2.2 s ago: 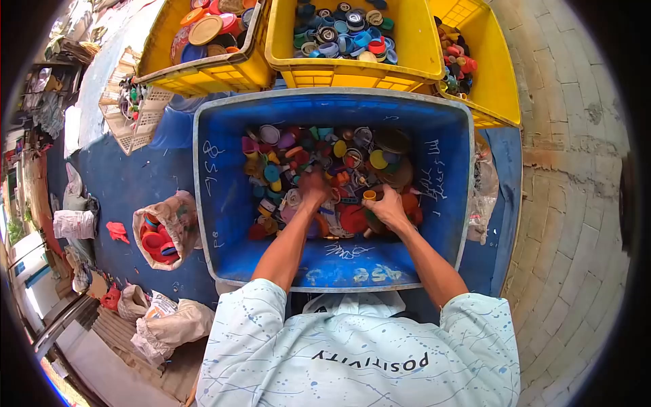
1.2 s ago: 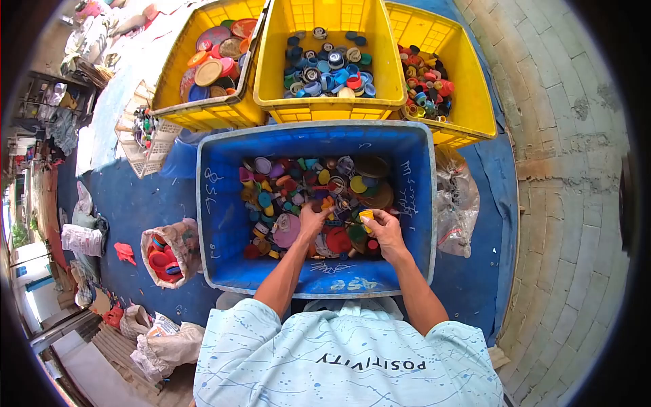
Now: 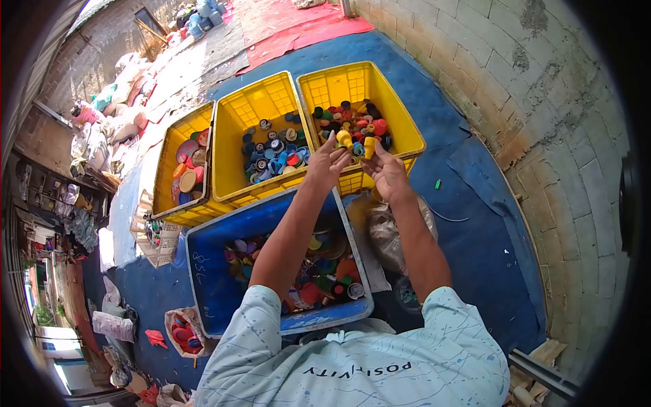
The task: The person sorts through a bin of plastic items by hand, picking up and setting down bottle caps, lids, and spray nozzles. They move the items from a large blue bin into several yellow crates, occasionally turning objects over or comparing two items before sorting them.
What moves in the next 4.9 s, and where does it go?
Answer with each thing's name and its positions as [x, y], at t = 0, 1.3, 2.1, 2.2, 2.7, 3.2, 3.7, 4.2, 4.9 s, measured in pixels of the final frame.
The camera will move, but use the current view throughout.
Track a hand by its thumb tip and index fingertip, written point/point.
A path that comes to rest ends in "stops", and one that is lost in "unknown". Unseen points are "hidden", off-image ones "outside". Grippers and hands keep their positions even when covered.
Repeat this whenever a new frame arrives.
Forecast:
purple cap: hidden hidden hidden [309, 266] [297, 260] [304, 261] [293, 257] [324, 255] [357, 211]
lavender cap with figurine top: hidden hidden hidden hidden hidden hidden [257, 248] [283, 249] [320, 209]
left hand: [330, 134]/[339, 142] [249, 278]/[253, 280] [269, 272]/[271, 272] [273, 268]/[274, 269] [287, 256]/[280, 256] [281, 249]/[272, 252] [266, 252]/[257, 248] [287, 260]/[277, 238] [308, 203]/[315, 197]
right hand: [378, 143]/[373, 145] [283, 263]/[287, 256] [298, 269]/[302, 257] [304, 272]/[311, 262] [293, 264]/[299, 254] [301, 266]/[307, 256] [288, 262]/[294, 249] [330, 257]/[326, 251] [363, 215]/[361, 209]

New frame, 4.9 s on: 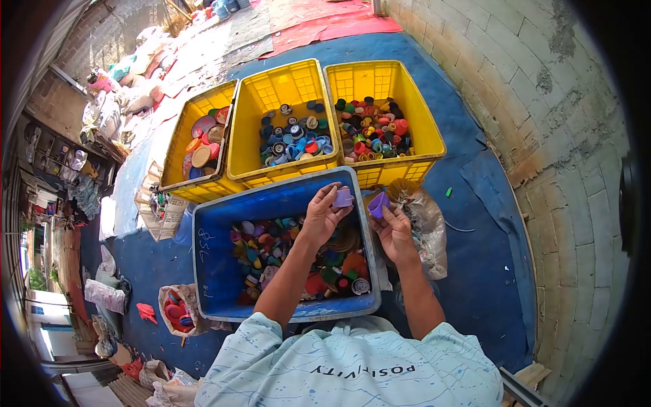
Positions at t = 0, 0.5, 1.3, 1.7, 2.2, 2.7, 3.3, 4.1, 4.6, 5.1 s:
purple cap: [378, 205] [386, 140] hidden hidden hidden hidden hidden hidden hidden hidden
lavender cap with figurine top: [343, 197] [356, 118] hidden hidden hidden hidden hidden hidden hidden hidden
large gold lid: [345, 239] [345, 239] [345, 239] [349, 240] [329, 239] [331, 261] [333, 269] [237, 274] [206, 307] [189, 253]
large yellow-gold lid: hidden hidden hidden hidden hidden hidden hidden [227, 304] [203, 330] [181, 274]
left hand: [332, 190]/[339, 184] [305, 135]/[315, 143] [265, 263]/[271, 264] [263, 264]/[269, 266] [272, 245]/[275, 246] [316, 223]/[313, 213] [311, 237]/[310, 235] [197, 341]/[200, 340] [183, 357]/[186, 356] [155, 290]/[157, 290]
right hand: [386, 208]/[384, 203] [398, 163]/[399, 160] [341, 242]/[344, 240] [353, 246]/[354, 247] [320, 244]/[327, 242] [336, 266]/[340, 265] [341, 273]/[343, 271] [217, 313]/[219, 309] [183, 337]/[183, 334] [160, 272]/[161, 268]

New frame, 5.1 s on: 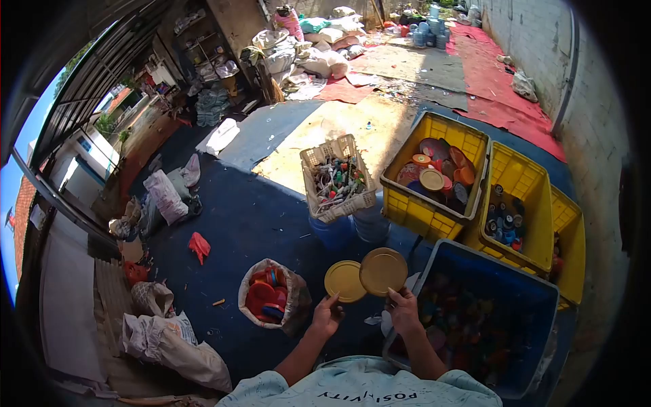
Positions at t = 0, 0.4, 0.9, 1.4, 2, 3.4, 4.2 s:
large gold lid: [384, 272] [402, 271] [439, 210] [449, 192] stops
large yellow-gold lid: [346, 281] [375, 252] [417, 186] [423, 176] stops
orange lid: hidden hidden hidden hidden hidden [500, 326] [519, 311]
left hand: [336, 295]/[335, 294] [369, 249]/[368, 249] [398, 164]/[398, 167] [373, 230]/[374, 231] [440, 257]/[443, 261] [450, 324]/[450, 327] [490, 341]/[489, 343]
right hand: [391, 291]/[395, 287] [407, 274]/[409, 273] [424, 193]/[424, 194] [374, 242]/[377, 245] [464, 334]/[468, 325] [510, 328]/[511, 329] [517, 321]/[522, 314]

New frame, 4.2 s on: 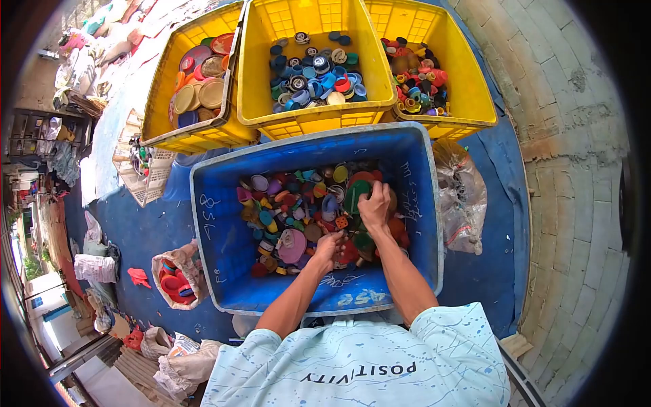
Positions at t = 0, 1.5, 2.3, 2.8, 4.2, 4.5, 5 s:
orange lid: [361, 181] [299, 243] [147, 283] [116, 176] hidden hidden hidden
green lid with white stripe: [358, 195] [367, 198] [201, 252] [192, 132] [214, 109] stops
left hand: [342, 232]/[344, 235] [293, 252]/[294, 252] [148, 293]/[151, 290] [117, 183]/[122, 184] [201, 273]/[209, 275] [267, 244]/[273, 244] [346, 228]/[347, 228]
right hand: [367, 193]/[372, 181] [370, 222]/[365, 219] [169, 288]/[173, 287] [136, 182]/[141, 180] [311, 276]/[316, 266] [372, 249]/[374, 239] [397, 253]/[399, 245]

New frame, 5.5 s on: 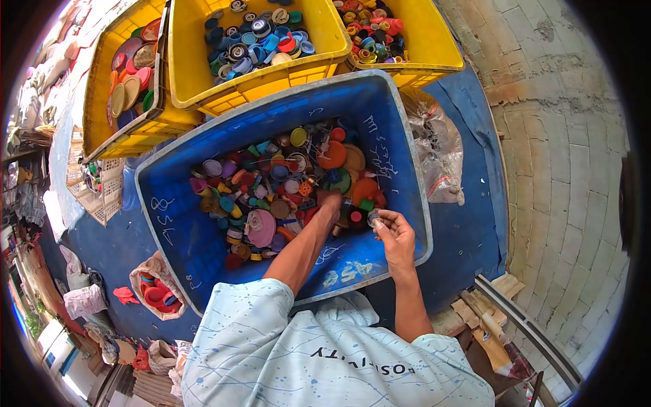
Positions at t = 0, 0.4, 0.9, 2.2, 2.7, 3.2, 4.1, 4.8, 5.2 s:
plain green lid: [339, 180] [339, 180] [339, 180] [272, 199] [263, 218] [244, 221] [148, 299] [137, 239] [123, 181]
deep orange lid: [331, 155] [331, 155] [331, 155] [331, 155] [331, 155] [318, 144] [150, 284] [146, 225] [148, 190]
left hand: [334, 189]/[326, 188] [332, 186]/[326, 187] [340, 175]/[318, 176] [258, 211]/[258, 205] [253, 236]/[252, 227] [232, 262]/[232, 251] [137, 338]/[135, 331] [110, 271]/[111, 264] [83, 212]/[86, 205]
right hand: [378, 222]/[379, 212] [376, 218]/[377, 208] [376, 219]/[377, 210] [337, 149]/[337, 151] [335, 149]/[342, 149] [327, 158]/[334, 158] [136, 325]/[140, 321] [117, 256]/[121, 257] [105, 215]/[111, 217]

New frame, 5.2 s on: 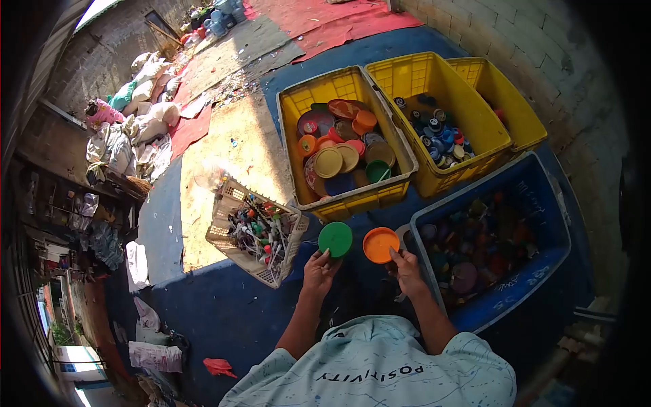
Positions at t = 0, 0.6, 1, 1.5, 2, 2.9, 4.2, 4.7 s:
plain green lid: [335, 239] [306, 137] stops
deep orange lid: [381, 245] [327, 201] [327, 201] hidden hidden hidden hidden hidden
large bronze-gold lid: [514, 226] [514, 226] [514, 226] [514, 226] [514, 226] [509, 216] [549, 242] [551, 236]
left hand: [326, 252]/[327, 247] [286, 149]/[293, 153] [368, 204]/[366, 208] [470, 273]/[465, 279] [487, 245]/[489, 252] [469, 273]/[470, 271] [505, 210]/[501, 208] [508, 215]/[503, 214]
right hand: [393, 249]/[389, 254] [343, 159]/[342, 165] [374, 249]/[374, 248] [469, 361]/[469, 354] [522, 327]/[521, 322] [513, 222]/[508, 217] [560, 237]/[560, 233] [562, 231]/[562, 228]

